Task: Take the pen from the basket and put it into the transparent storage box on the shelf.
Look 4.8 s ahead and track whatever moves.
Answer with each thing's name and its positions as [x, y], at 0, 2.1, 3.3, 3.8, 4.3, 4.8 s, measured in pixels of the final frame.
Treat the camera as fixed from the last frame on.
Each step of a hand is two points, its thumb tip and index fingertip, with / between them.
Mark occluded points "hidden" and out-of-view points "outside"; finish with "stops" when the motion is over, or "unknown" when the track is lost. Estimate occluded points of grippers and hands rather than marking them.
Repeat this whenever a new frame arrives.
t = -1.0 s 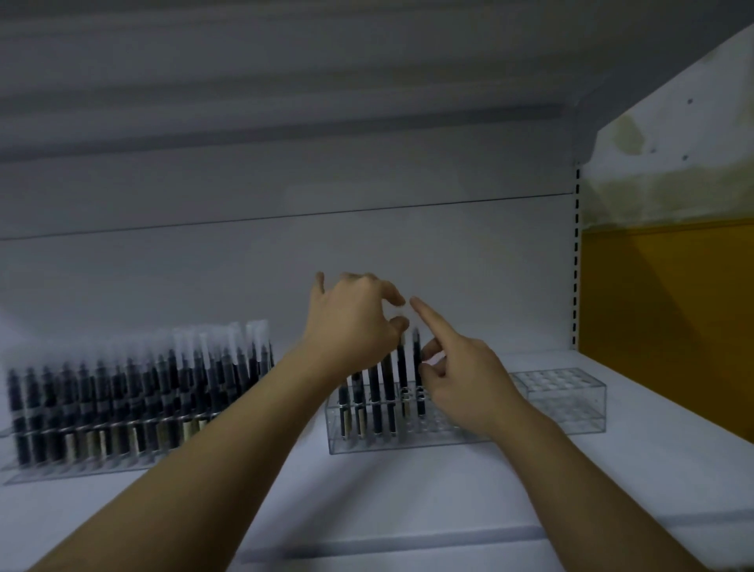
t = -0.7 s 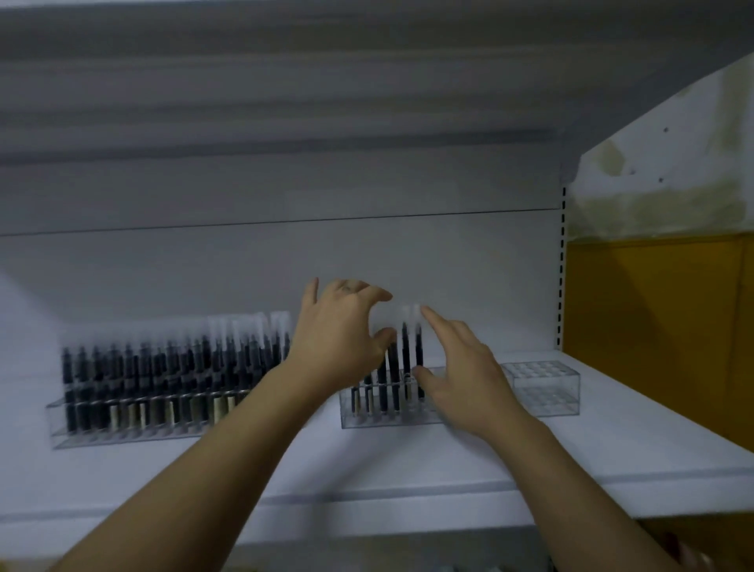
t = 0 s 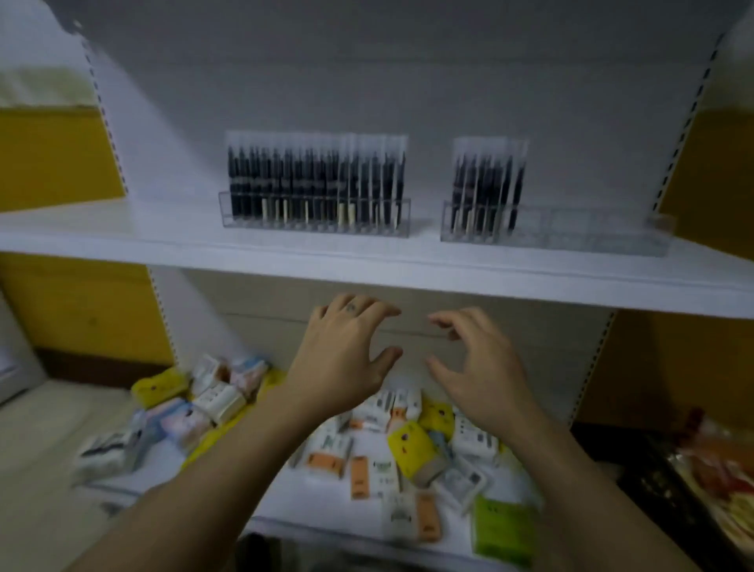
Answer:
black pen with clear cap: hidden outside outside outside [405, 499] [447, 367]
black pen with clear cap: hidden hidden hidden outside [392, 505] [416, 352]
left hand: [405, 343]/[401, 303] outside outside outside [383, 509]/[391, 528] [414, 351]/[429, 356]
right hand: [424, 353]/[427, 316] outside outside outside [411, 510]/[396, 512] [442, 375]/[435, 372]

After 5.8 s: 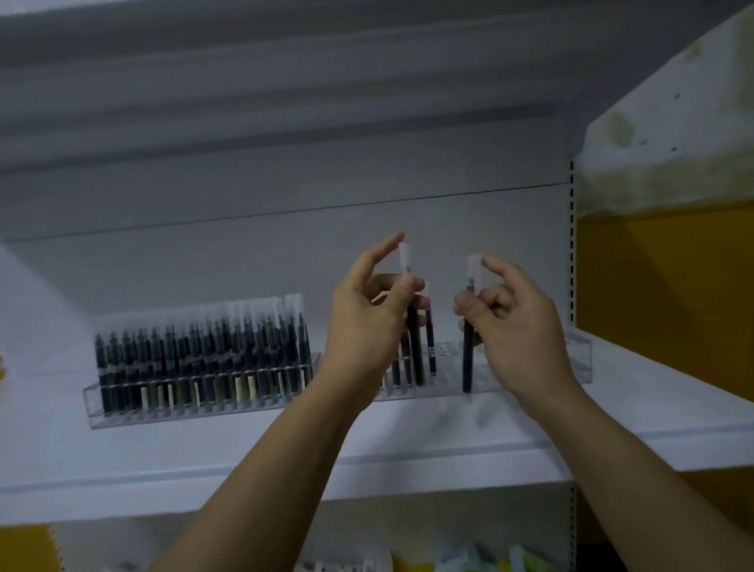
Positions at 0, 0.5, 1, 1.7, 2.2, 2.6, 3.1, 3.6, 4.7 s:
black pen with clear cap: [469, 324] [446, 290] [430, 332] [431, 331] [429, 330] [429, 330] [429, 330] hidden hidden
black pen with clear cap: [412, 316] [426, 292] [417, 309] [418, 332] [416, 332] [416, 332] [416, 332] hidden hidden
left hand: [412, 273]/[408, 233] [426, 258]/[421, 234] [425, 273]/[421, 250] [419, 300]/[415, 273] [405, 326]/[398, 268] [330, 465]/[326, 417] outside outside outside
right hand: [456, 289]/[466, 249] [438, 259]/[454, 233] [422, 310]/[421, 268] [435, 330]/[426, 267] [415, 339]/[422, 268] [345, 467]/[338, 393] outside outside outside

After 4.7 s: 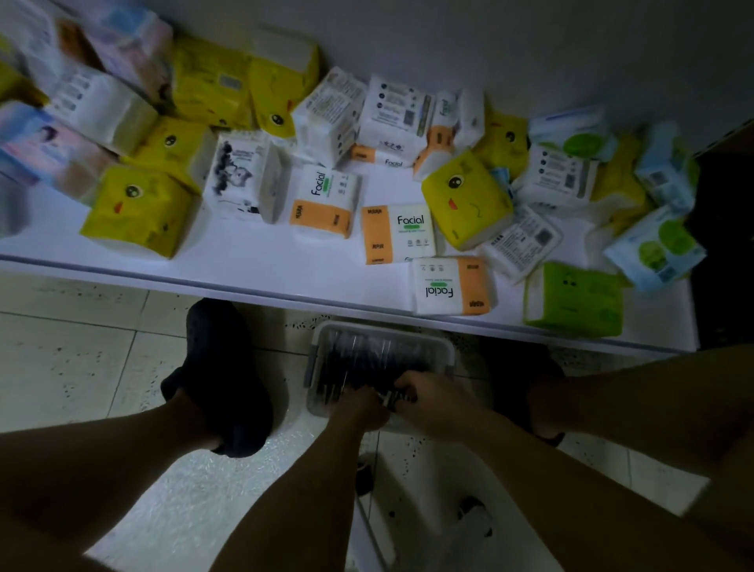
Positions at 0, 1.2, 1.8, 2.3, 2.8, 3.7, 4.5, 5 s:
black pen with clear cap: hidden hidden [407, 374] [435, 344] [525, 269] hidden hidden hidden
black pen with clear cap and cream label: hidden [364, 373] [376, 361] [404, 336] [477, 305] hidden hidden hidden
left hand: [384, 405]/[377, 396] [355, 385]/[365, 385] [382, 368]/[387, 368] [418, 339]/[424, 347] [539, 247]/[532, 251] unknown
right hand: [394, 396]/[392, 385] [386, 400]/[385, 416] [419, 397]/[410, 399] [452, 361]/[436, 371] [576, 294]/[552, 321] unknown

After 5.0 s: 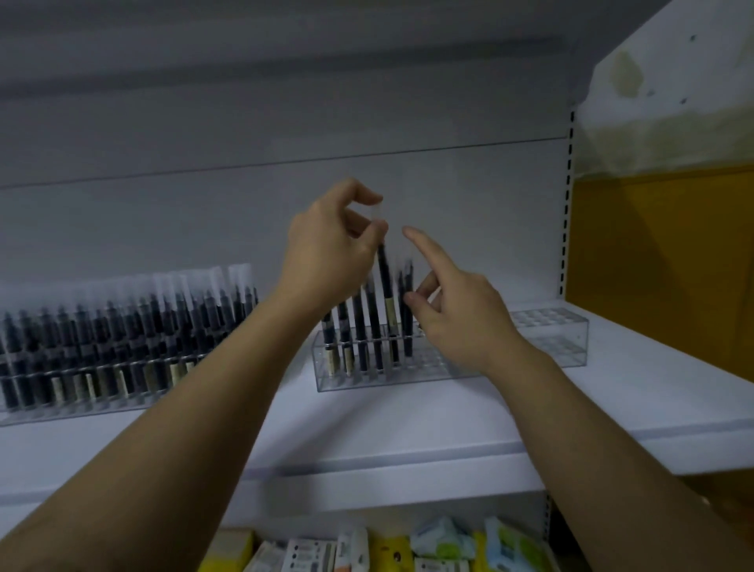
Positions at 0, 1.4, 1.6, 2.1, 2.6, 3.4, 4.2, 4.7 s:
black pen with clear cap and cream label: [385, 274] [390, 313] stops
left hand: [387, 215]/[384, 196] [393, 263]/[384, 246] [386, 278]/[378, 231] [309, 420]/[306, 374] outside outside outside outside
right hand: [403, 290]/[403, 219] [420, 307]/[405, 236] [418, 315]/[423, 229] [344, 436]/[342, 360] outside outside outside outside

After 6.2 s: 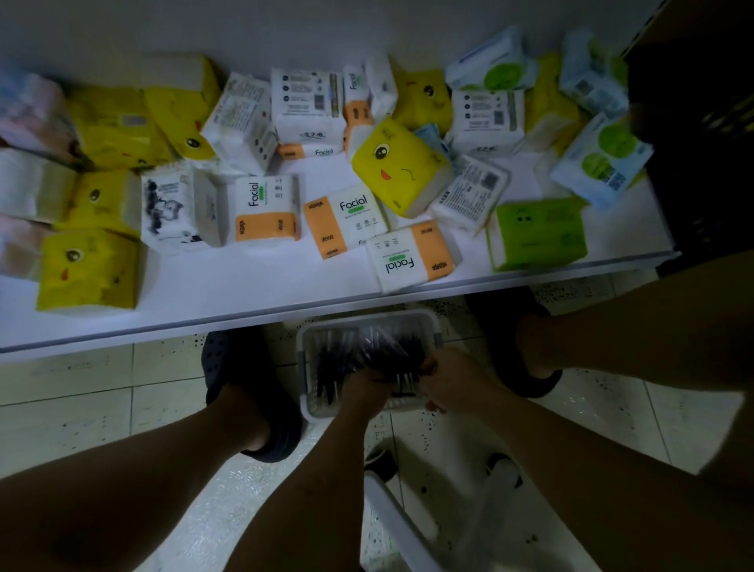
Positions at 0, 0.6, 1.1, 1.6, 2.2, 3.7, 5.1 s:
black pen with clear cap: [415, 364] [422, 357] [405, 324] [408, 230] hidden hidden hidden
black pen with clear cap and cream label: hidden [369, 355] [361, 324] [331, 228] hidden hidden hidden
left hand: [388, 384]/[389, 394] [393, 378]/[389, 383] [359, 341]/[376, 346] [324, 231]/[353, 213] unknown
right hand: [422, 379]/[422, 380] [424, 375]/[423, 376] [409, 333]/[410, 351] [405, 243]/[388, 241] unknown

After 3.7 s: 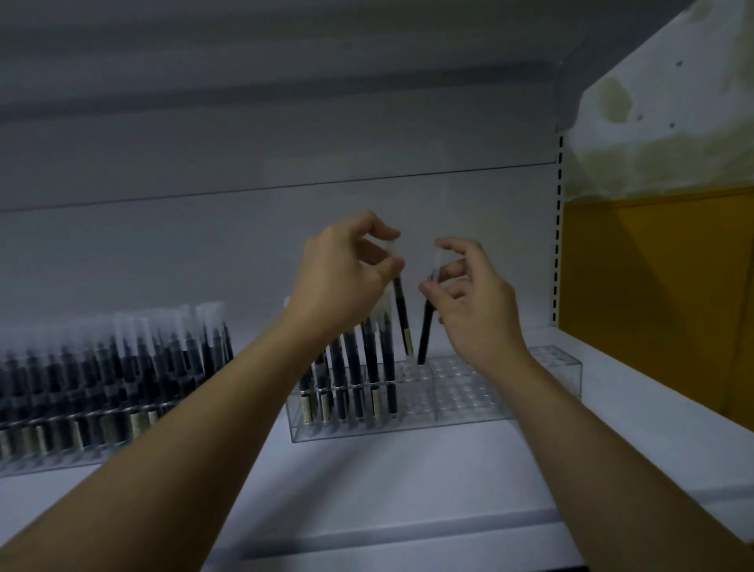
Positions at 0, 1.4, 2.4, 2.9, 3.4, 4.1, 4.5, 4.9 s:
black pen with clear cap: [429, 307] [412, 342] [412, 342] hidden hidden hidden hidden hidden
black pen with clear cap and cream label: [399, 300] [400, 343] [400, 343] hidden hidden hidden hidden hidden
left hand: [407, 251]/[401, 234] [353, 346]/[354, 289] outside outside outside outside outside outside
right hand: [422, 279]/[434, 239] [378, 380]/[388, 290] outside outside outside outside outside outside

